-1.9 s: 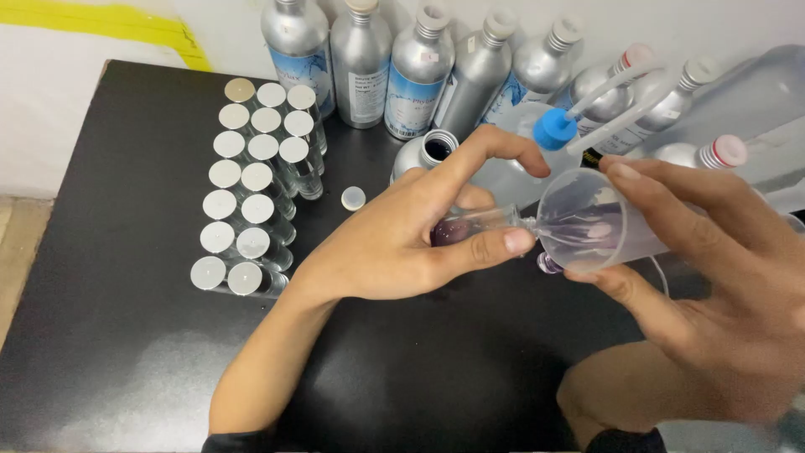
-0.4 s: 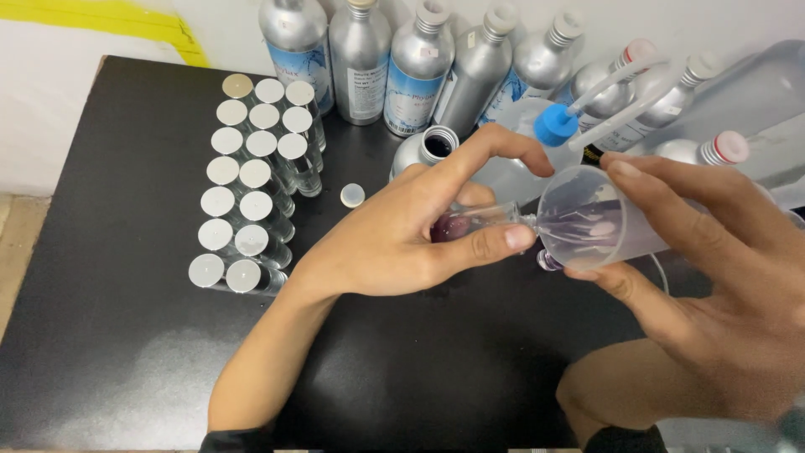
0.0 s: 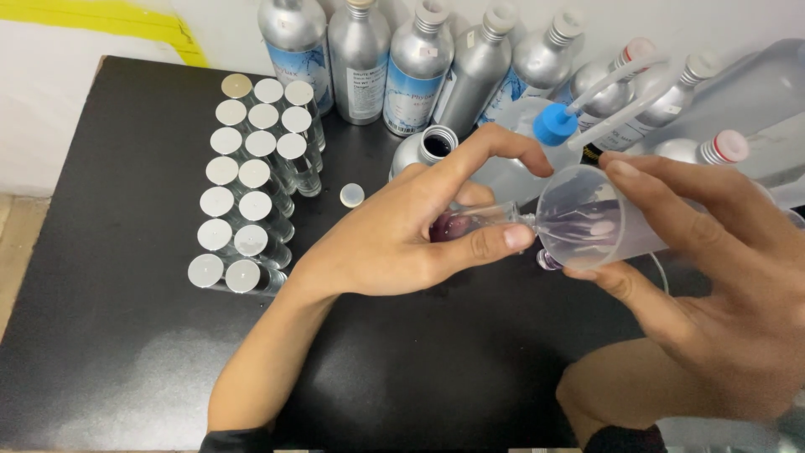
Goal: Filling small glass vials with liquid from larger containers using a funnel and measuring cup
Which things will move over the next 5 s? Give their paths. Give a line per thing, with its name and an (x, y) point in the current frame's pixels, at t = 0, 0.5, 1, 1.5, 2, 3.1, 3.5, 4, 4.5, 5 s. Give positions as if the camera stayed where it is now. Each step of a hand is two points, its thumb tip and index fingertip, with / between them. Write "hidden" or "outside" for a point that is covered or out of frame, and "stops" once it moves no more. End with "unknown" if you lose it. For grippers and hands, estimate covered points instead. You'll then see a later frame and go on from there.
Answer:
left hand: (532, 238)/(541, 184) (495, 265)/(534, 181) (471, 267)/(532, 190) (460, 234)/(534, 187) (501, 198)/(536, 185) (507, 192)/(533, 187) stops
right hand: (579, 257)/(613, 178) (586, 256)/(584, 251) (587, 267)/(624, 178) (583, 271)/(626, 174) (587, 270)/(617, 187) (589, 267)/(617, 177) (585, 280)/(602, 203) (578, 264)/(620, 183) (585, 271)/(618, 181) (582, 274)/(614, 185)

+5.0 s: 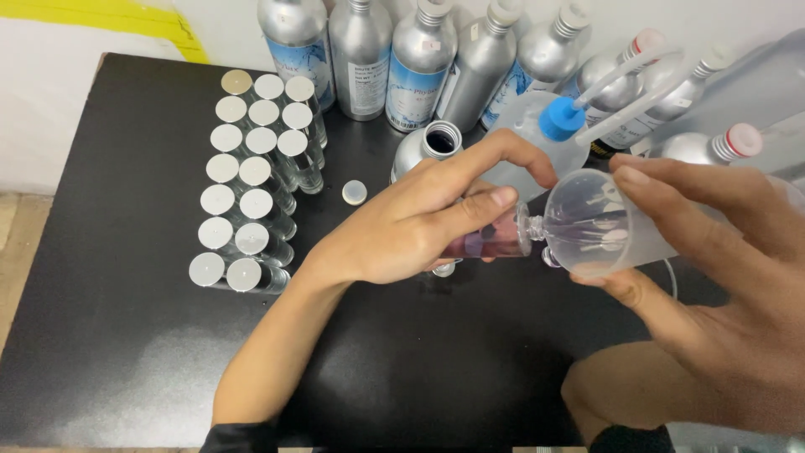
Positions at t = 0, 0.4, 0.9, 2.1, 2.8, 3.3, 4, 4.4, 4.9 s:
small glass vial with purple liquid: (492, 235) (494, 239) (493, 241) (506, 249) stops
left hand: (514, 190)/(549, 188) (528, 210)/(539, 223) (535, 217)/(536, 232) (534, 228)/(558, 231) (529, 229)/(554, 249) (529, 232)/(552, 251) (538, 227)/(556, 250) stops
right hand: (590, 272)/(625, 180) (583, 268)/(622, 181) (600, 277)/(597, 261) (595, 273)/(645, 179) (597, 261)/(630, 188) (597, 263)/(631, 184) (595, 269)/(630, 188) (608, 260)/(638, 181) (600, 262)/(636, 188)

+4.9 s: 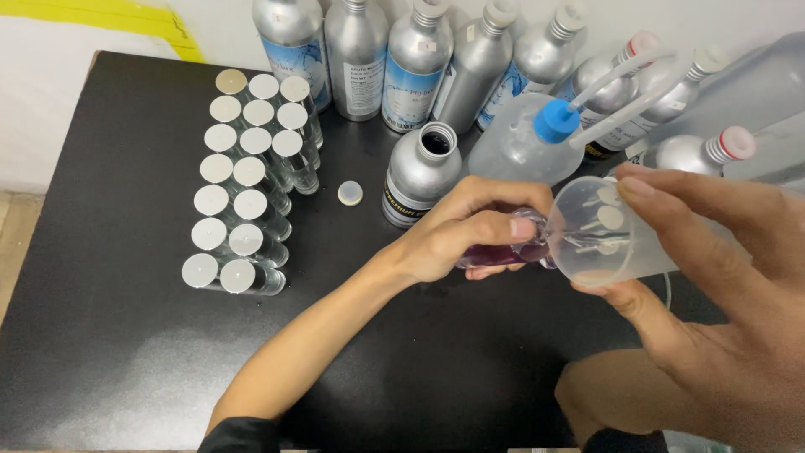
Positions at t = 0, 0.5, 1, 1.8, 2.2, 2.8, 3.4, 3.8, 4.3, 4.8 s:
small glass vial with purple liquid: (504, 249) (504, 251) (505, 248) (505, 248) (506, 249) (511, 253) (512, 251) (517, 257) stops
clear plastic measuring cylinder: (634, 234) (634, 237) (636, 241) (635, 242) (635, 243) (635, 246) (634, 247) (638, 253) stops
left hand: (531, 227)/(549, 250) (529, 229)/(552, 250) (522, 222)/(552, 252) (515, 226)/(551, 254) (519, 226)/(556, 256) (546, 220)/(556, 259) (547, 217)/(548, 255) (551, 227)/(556, 260) (548, 231)/(562, 256) (551, 235)/(561, 257)
right hand: (593, 262)/(629, 189) (599, 271)/(628, 192) (599, 274)/(624, 192) (596, 274)/(615, 198) (598, 277)/(614, 200) (603, 272)/(604, 201) (605, 265)/(593, 203) (603, 260)/(585, 215) (606, 267)/(589, 219) (589, 256)/(579, 211)

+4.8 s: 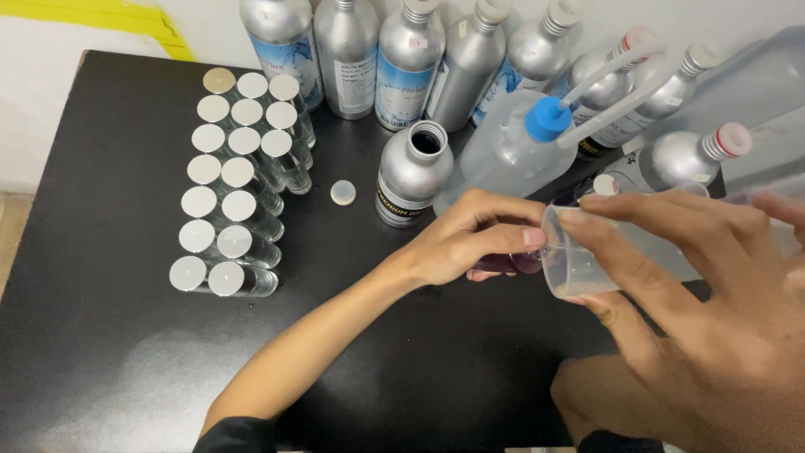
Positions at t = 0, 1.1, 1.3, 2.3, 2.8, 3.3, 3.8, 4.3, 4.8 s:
small glass vial with purple liquid: (508, 260) (513, 268) (510, 264) (400, 286) (390, 275) (387, 275) (391, 283) stops
clear plastic measuring cylinder: (631, 252) (629, 257) (626, 258) (485, 258) (478, 257) stops
silver spray cap with dip tube: hidden hidden hidden (430, 266) (430, 266) (426, 275) (449, 306) (469, 308) (421, 287)
left hand: (542, 236)/(552, 258) (544, 249)/(544, 269) (542, 243)/(547, 265) (427, 299)/(420, 285) (416, 285)/(410, 272) (416, 287)/(408, 269) (415, 298)/(410, 278) (395, 286)/(408, 285) (390, 270)/(408, 283)
right hand: (580, 257)/(569, 212) (578, 267)/(561, 224) (574, 261)/(571, 218) (480, 275)/(508, 219) (444, 326)/(464, 281) (419, 292)/(431, 264) (447, 324)/(446, 292) (458, 327)/(460, 280) (432, 299)/(418, 264)

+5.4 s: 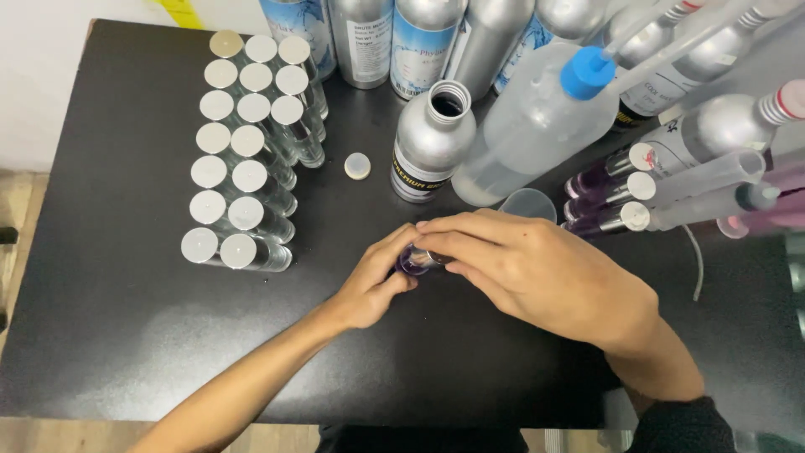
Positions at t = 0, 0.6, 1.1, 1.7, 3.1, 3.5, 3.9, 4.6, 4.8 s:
left hand: (414, 280)/(432, 253) (420, 273)/(429, 242) (424, 275)/(429, 232) (432, 277)/(428, 236) (431, 274)/(427, 226) stops

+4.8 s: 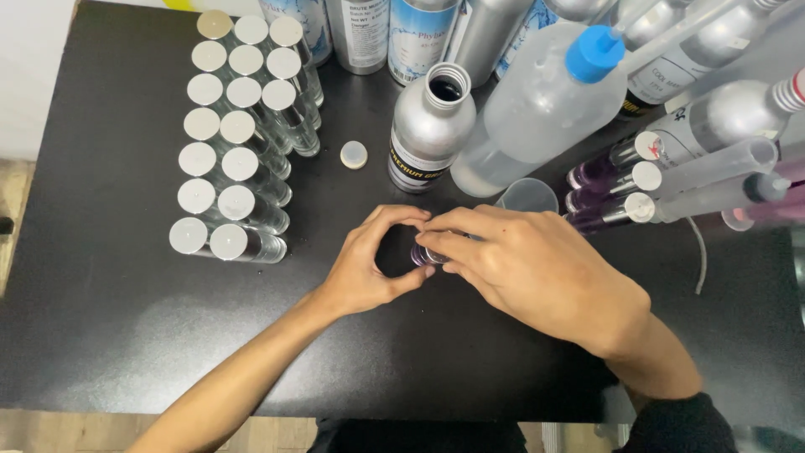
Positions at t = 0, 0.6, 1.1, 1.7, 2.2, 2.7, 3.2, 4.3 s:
left hand: (433, 269)/(425, 220) (430, 274)/(425, 214) (424, 277)/(423, 210) (426, 277)/(416, 201) (436, 281)/(416, 209) (417, 276)/(416, 203) (435, 277)/(423, 204) (437, 275)/(425, 207)
right hand: (448, 266)/(424, 239) (450, 267)/(421, 239) (446, 271)/(422, 241) (450, 269)/(426, 239) (447, 276)/(418, 244) (446, 271)/(420, 241) (443, 271)/(411, 225) (437, 272)/(428, 219)

